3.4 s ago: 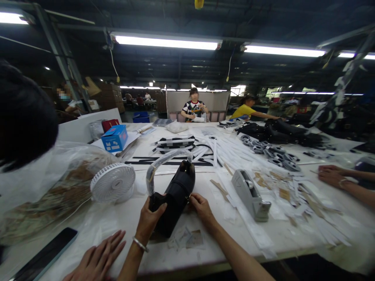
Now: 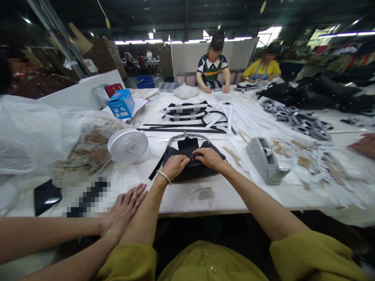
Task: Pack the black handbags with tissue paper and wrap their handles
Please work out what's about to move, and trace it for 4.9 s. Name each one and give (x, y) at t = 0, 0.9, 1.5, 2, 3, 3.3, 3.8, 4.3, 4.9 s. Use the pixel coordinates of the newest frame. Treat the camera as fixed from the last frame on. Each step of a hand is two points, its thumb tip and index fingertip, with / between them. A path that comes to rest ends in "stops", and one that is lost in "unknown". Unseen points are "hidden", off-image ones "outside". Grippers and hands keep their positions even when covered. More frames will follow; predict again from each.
right hand: (196, 157)/(192, 154) (197, 157)/(193, 157) (197, 156)/(192, 155) (193, 158)/(191, 158) (203, 171)/(197, 157) (204, 165)/(197, 161) (205, 166)/(198, 163) (213, 170)/(201, 165) (215, 169)/(202, 165)

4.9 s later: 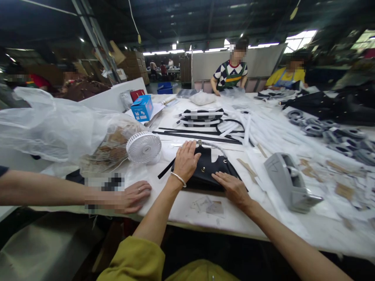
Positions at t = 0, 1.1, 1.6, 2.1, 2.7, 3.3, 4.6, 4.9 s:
black handbag with wrapped handle: (205, 169) (201, 168) (202, 168) (201, 170) (205, 158) (208, 162) (211, 162) (212, 161)
left hand: (199, 154)/(195, 142) (202, 172)/(202, 165) (203, 161)/(202, 152) (185, 153)/(182, 158) (205, 164)/(203, 155) (203, 171)/(199, 163) (201, 170)/(195, 175) (204, 169)/(203, 176)
right hand: (227, 182)/(213, 176) (204, 183)/(205, 172) (206, 180)/(206, 171) (213, 180)/(205, 172) (225, 165)/(217, 156) (228, 144)/(230, 144) (247, 170)/(245, 169) (241, 175)/(238, 169)

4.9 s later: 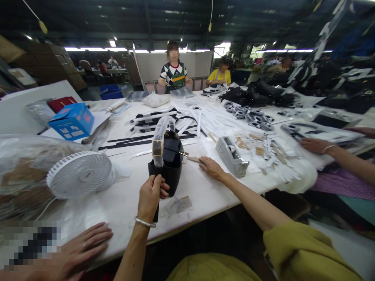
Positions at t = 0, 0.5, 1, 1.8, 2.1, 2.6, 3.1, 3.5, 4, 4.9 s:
black handbag with wrapped handle: (168, 164) (168, 164) (168, 165) (165, 169) (165, 169) (165, 169) (166, 167) (163, 169) (158, 174) (160, 172)
translucent white strap sleeve: hidden hidden (259, 153) (189, 211) (179, 230) (168, 227) (146, 250) (136, 244) (141, 251) (144, 260)
left hand: (162, 174)/(163, 182) (164, 179)/(165, 177) (161, 184)/(160, 182) (193, 204)/(190, 205) (183, 212)/(180, 220) (171, 211)/(169, 220) (149, 217)/(150, 225) (142, 219)/(143, 226) (148, 226)/(153, 231) (150, 226)/(155, 232)
right hand: (200, 166)/(198, 161) (250, 153)/(251, 154) (253, 152)/(254, 156) (193, 200)/(191, 202) (179, 204)/(180, 203) (165, 200)/(167, 200) (153, 207)/(157, 204) (148, 212)/(159, 213) (149, 203)/(153, 199) (149, 205)/(155, 204)

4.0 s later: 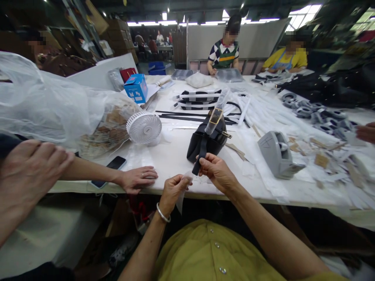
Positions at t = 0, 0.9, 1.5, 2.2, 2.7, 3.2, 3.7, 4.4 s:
translucent white strap sleeve: (182, 191) (185, 197) (186, 192) (197, 156) (197, 156) (195, 159) (194, 159) (200, 149)
left hand: (190, 178)/(190, 183) (192, 178)/(194, 184) (192, 178)/(195, 182) (199, 147)/(199, 152) (200, 140)/(199, 145) (204, 141)/(198, 145) (200, 145)/(197, 149) (201, 153)/(203, 148)
right hand: (200, 159)/(198, 159) (195, 162)/(198, 164) (194, 167)/(197, 168) (203, 163)/(201, 162) (204, 157)/(202, 156) (203, 143)/(203, 148) (202, 143)/(202, 147) (201, 141)/(202, 147)

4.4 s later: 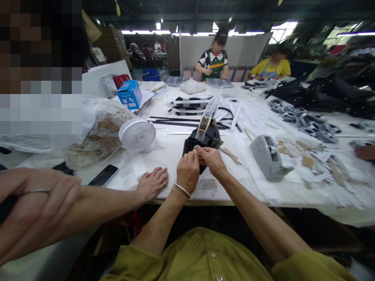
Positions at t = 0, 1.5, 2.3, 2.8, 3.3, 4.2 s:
translucent white strap sleeve: (194, 155) (194, 157) (194, 155) (193, 158) (193, 160) (192, 169)
left hand: (196, 159)/(198, 154) (157, 169)/(168, 169) (153, 171)/(161, 168) (154, 172)/(162, 169) (175, 174)/(180, 174) (190, 184)/(190, 192)

